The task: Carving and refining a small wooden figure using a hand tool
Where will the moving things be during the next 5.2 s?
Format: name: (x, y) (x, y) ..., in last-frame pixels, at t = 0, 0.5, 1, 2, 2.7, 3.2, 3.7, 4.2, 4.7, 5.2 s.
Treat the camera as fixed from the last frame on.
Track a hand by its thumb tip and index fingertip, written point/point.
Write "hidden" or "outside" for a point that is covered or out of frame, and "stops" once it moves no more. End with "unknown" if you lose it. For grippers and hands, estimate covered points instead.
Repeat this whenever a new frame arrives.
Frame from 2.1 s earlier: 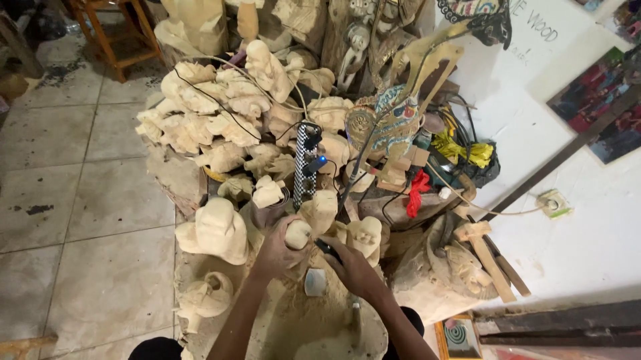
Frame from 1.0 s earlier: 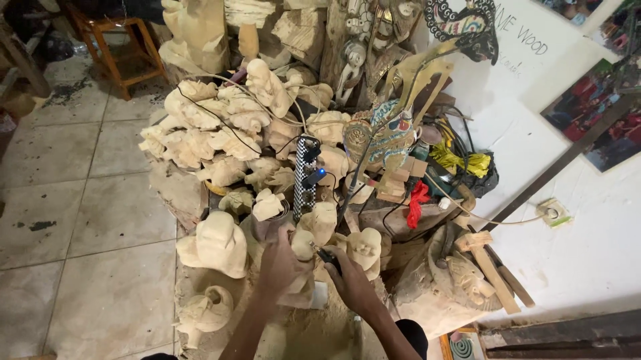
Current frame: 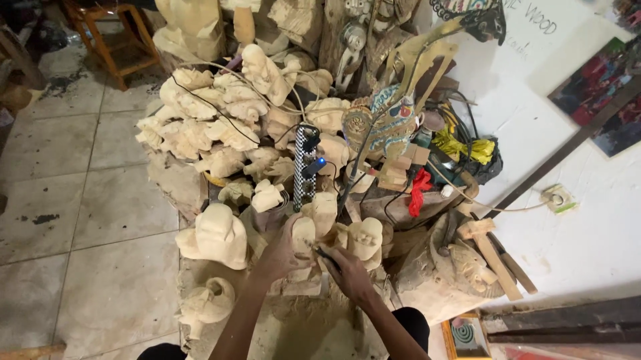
left hand: (317, 262)/(305, 213) (317, 262)/(304, 213) (304, 233)/(304, 213) (293, 222)/(297, 210) (300, 229)/(303, 214) (292, 226)/(297, 212) (292, 223)/(297, 208) (296, 222)/(299, 208) (300, 225)/(304, 209) (312, 273)/(294, 223)

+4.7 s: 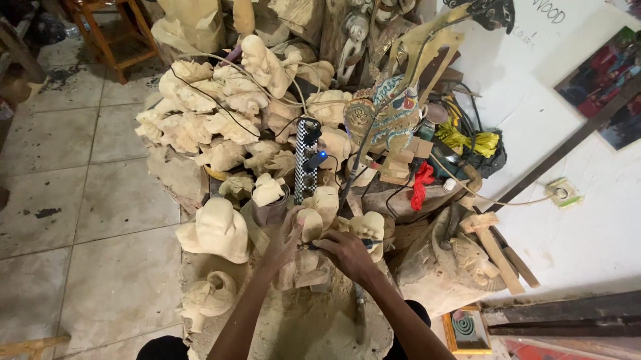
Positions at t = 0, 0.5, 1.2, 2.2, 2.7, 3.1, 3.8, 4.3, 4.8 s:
left hand: (300, 220)/(305, 205) (312, 269)/(295, 219) (313, 259)/(293, 216) (313, 269)/(295, 221) (311, 269)/(293, 220) (308, 265)/(288, 220) (307, 267)/(288, 220) (309, 268)/(291, 209) (311, 270)/(293, 211)

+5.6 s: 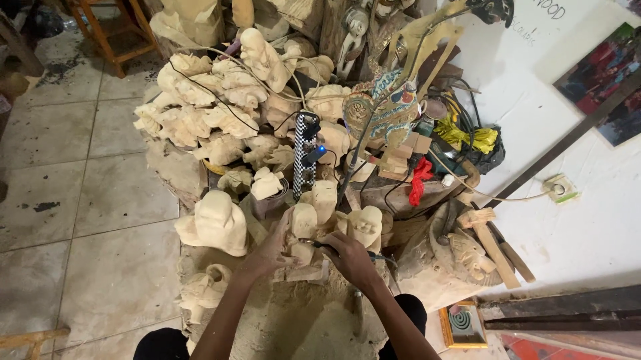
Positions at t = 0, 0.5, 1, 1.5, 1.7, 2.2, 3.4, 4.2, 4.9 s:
left hand: (311, 262)/(296, 205) (307, 260)/(293, 204) (304, 268)/(289, 202) (301, 262)/(290, 203) (301, 260)/(287, 205) (305, 268)/(284, 212) (296, 256)/(286, 218) (302, 261)/(283, 221) (297, 267)/(286, 219)

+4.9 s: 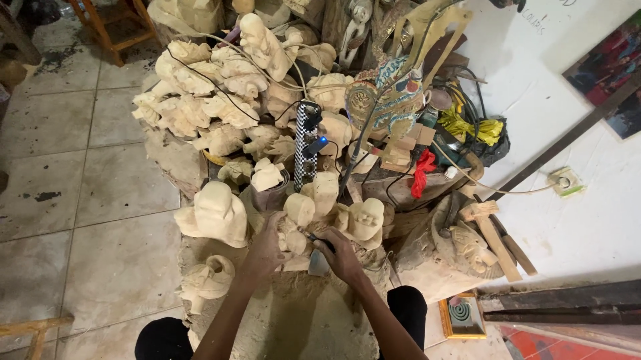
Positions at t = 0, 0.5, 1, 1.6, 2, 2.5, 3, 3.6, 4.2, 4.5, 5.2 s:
black corded rotary carving tool: (324, 242) (321, 245) (321, 246) (321, 248) (319, 247) (318, 250) (316, 254) (316, 245) (314, 247) (314, 249) (314, 253)
left hand: (298, 260)/(286, 212) (296, 254)/(286, 209) (296, 253)/(285, 210) (297, 255)/(284, 211) (298, 255)/(281, 210) (295, 259)/(286, 209) (295, 240)/(285, 212) (276, 224)/(282, 209) (277, 229)/(283, 210) (276, 230)/(281, 210) (272, 227)/(278, 212)
right hand: (313, 239)/(317, 242) (312, 241)/(314, 243) (313, 244)/(314, 243) (313, 245)/(315, 243) (313, 246)/(313, 241) (314, 247)/(314, 244) (311, 252)/(310, 246) (309, 246)/(309, 243) (306, 250)/(307, 246) (306, 251)/(306, 249) (311, 254)/(309, 248)

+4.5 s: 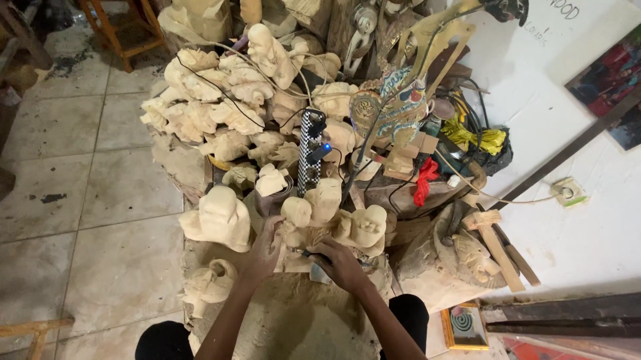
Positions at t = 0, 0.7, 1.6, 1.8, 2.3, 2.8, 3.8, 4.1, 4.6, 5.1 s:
black corded rotary carving tool: (317, 255) (316, 259) (322, 248) (322, 250) (323, 249) (325, 256) (334, 247) (332, 246) stops
left hand: (279, 236)/(285, 216) (276, 232)/(282, 217) (280, 241)/(288, 219) (284, 245)/(291, 220) (285, 245)/(291, 223) (284, 240)/(290, 222) (299, 250)/(286, 215) (304, 254)/(293, 213) stops
right hand: (309, 257)/(309, 255) (314, 260)/(312, 254) (314, 248)/(315, 247) (313, 249)/(315, 248) (317, 252)/(318, 251) (319, 256)/(320, 257) (327, 246)/(327, 241) (325, 245)/(324, 239) (320, 251)/(321, 246) (321, 250)/(322, 245)

